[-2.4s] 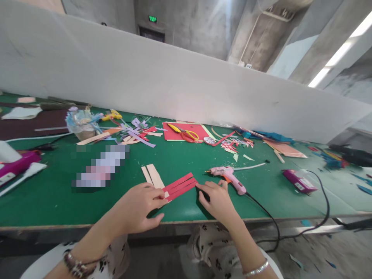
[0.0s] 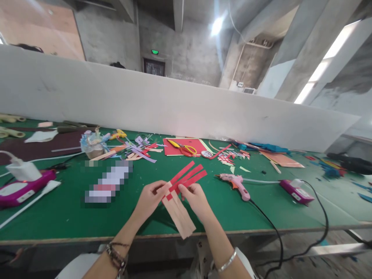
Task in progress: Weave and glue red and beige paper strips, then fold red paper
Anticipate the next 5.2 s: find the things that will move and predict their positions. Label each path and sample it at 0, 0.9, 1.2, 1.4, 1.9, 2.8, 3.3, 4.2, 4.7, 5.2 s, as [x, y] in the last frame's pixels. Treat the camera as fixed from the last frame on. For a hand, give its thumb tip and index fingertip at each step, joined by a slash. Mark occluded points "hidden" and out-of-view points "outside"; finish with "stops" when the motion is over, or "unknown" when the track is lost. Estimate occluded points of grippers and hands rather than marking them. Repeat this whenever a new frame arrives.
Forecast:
woven red and beige paper strips: [177, 194] [175, 206] [172, 209] [173, 210] [174, 209] [154, 188] [152, 183] [146, 173] [172, 191] [177, 187]
scissors with red and yellow handles: [184, 148] [184, 148] [184, 148] [184, 148] [184, 148] [183, 149] [182, 152] [189, 169] [200, 167] [215, 166]
left hand: [170, 185]/[167, 195] [171, 200]/[165, 211] [170, 196]/[160, 208] [170, 196]/[165, 208] [173, 203]/[168, 210] [154, 182]/[153, 189] [150, 177]/[151, 182] [145, 171]/[142, 173] [172, 184]/[176, 187] [178, 181]/[174, 188]
right hand: [179, 184]/[179, 193] [175, 191]/[174, 196] [174, 193]/[175, 197] [175, 190]/[177, 195] [177, 186]/[179, 190] [183, 153]/[186, 150] [181, 153]/[183, 152] [181, 169]/[180, 178] [195, 163]/[190, 168] [206, 162]/[205, 166]

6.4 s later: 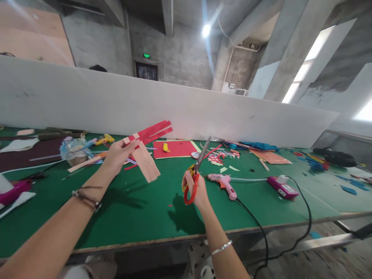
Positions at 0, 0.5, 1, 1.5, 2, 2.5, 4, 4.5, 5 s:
woven red and beige paper strips: [142, 144] [135, 163] [137, 162] [141, 164] [142, 165] [141, 166] [132, 157] stops
scissors with red and yellow handles: [195, 170] [167, 192] [166, 191] [165, 191] [166, 193] [164, 192] [163, 189] stops
left hand: [139, 141]/[139, 145] [131, 160]/[135, 158] [133, 161]/[136, 159] [139, 163]/[141, 162] [138, 163]/[141, 160] [138, 163]/[141, 161] [136, 162]/[137, 161] [135, 163]/[135, 164] [134, 161]/[134, 162]
right hand: [187, 171]/[186, 180] [162, 195]/[169, 196] [168, 196]/[171, 196] [168, 197]/[171, 198] [163, 196]/[171, 200] [163, 196]/[171, 201] [155, 195]/[167, 193] stops

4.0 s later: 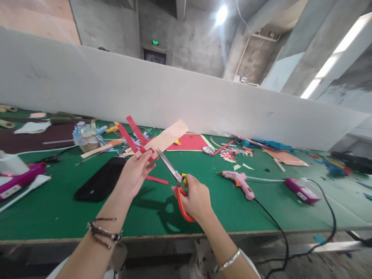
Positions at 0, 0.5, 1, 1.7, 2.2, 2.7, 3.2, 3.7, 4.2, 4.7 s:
woven red and beige paper strips: [150, 145] [149, 145] [148, 145] [152, 146] [155, 147] [155, 147] [154, 148] [154, 148] [153, 148] [136, 145]
scissors with red and yellow handles: [179, 181] [178, 181] [179, 181] [180, 181] [183, 180] [183, 180] [184, 179] [183, 179] [185, 181] [190, 179]
left hand: [155, 151]/[155, 150] [154, 152]/[153, 152] [153, 150]/[151, 151] [158, 151]/[161, 151] [162, 153]/[160, 157] [163, 153]/[160, 152] [163, 153]/[161, 153] [163, 153]/[161, 154] [163, 154]/[160, 155] [142, 147]/[141, 150]
right hand: [172, 187]/[183, 186] [172, 188]/[183, 187] [174, 187]/[184, 186] [175, 185]/[185, 187] [179, 184]/[188, 187] [180, 184]/[189, 188] [181, 185]/[191, 184] [180, 185]/[190, 187] [180, 185]/[192, 191] [185, 180]/[194, 188]

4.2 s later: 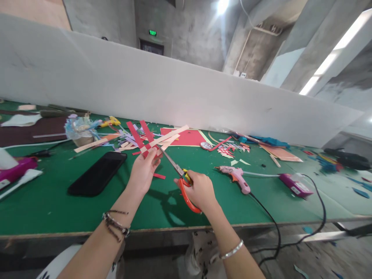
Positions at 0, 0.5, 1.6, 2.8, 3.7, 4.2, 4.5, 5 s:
woven red and beige paper strips: [149, 143] [131, 139] [23, 131] [154, 167] [168, 188] [172, 184] [174, 182] [176, 178]
scissors with red and yellow handles: [183, 176] [187, 174] [186, 181] [207, 166] [193, 172] [196, 171] stops
left hand: [160, 148]/[157, 149] [137, 142]/[136, 144] [44, 130]/[35, 134] [155, 167]/[151, 168] [170, 188]/[159, 189] [172, 182]/[165, 195] [175, 185]/[170, 187] [171, 179]/[169, 173]
right hand: [178, 180]/[189, 186] [182, 175]/[191, 183] [186, 181]/[194, 186] [200, 165]/[208, 173] [177, 184]/[186, 180] [180, 179]/[189, 177] [181, 178]/[190, 176] [182, 176]/[191, 174]

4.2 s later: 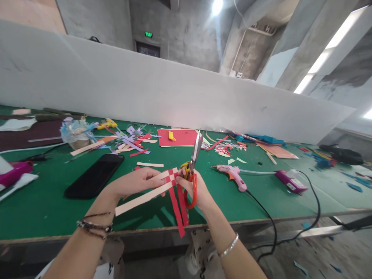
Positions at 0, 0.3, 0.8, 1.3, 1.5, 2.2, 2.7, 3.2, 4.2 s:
woven red and beige paper strips: [168, 184] [170, 182] [173, 178] [178, 170] [177, 170] [169, 150] [137, 130] [143, 132] [147, 134]
scissors with red and yellow handles: [191, 170] [192, 171] [194, 170] [203, 168] [201, 168] [198, 169] [175, 181] stops
left hand: [167, 182]/[161, 195] [171, 184]/[167, 187] [167, 178]/[165, 173] [155, 171]/[157, 175] [170, 178]/[172, 184] [174, 169]/[171, 173] [149, 150]/[150, 151] [153, 151]/[155, 151] [155, 152]/[155, 157]
right hand: [176, 179]/[185, 177] [177, 177]/[186, 175] [178, 175]/[187, 174] [188, 167]/[195, 170] [186, 168]/[194, 170] [186, 167]/[193, 173] [169, 184]/[182, 189] stops

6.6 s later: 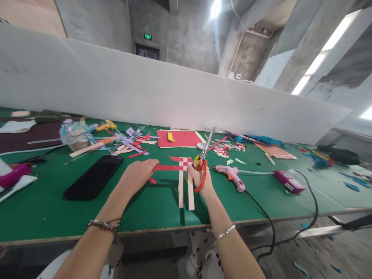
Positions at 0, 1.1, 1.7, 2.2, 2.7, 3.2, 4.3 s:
woven red and beige paper strips: [181, 168] [158, 153] [140, 143] [139, 141] [136, 140] [140, 142] hidden
scissors with red and yellow handles: [202, 161] [192, 165] [176, 180] [176, 180] stops
left hand: [153, 168]/[156, 166] [158, 157]/[158, 160] [139, 147]/[139, 146] stops
right hand: [188, 166]/[195, 167] [183, 166]/[187, 174] [167, 187]/[179, 187] [167, 187]/[181, 189] [168, 188]/[180, 187] [166, 187]/[180, 188] [169, 185]/[184, 186]

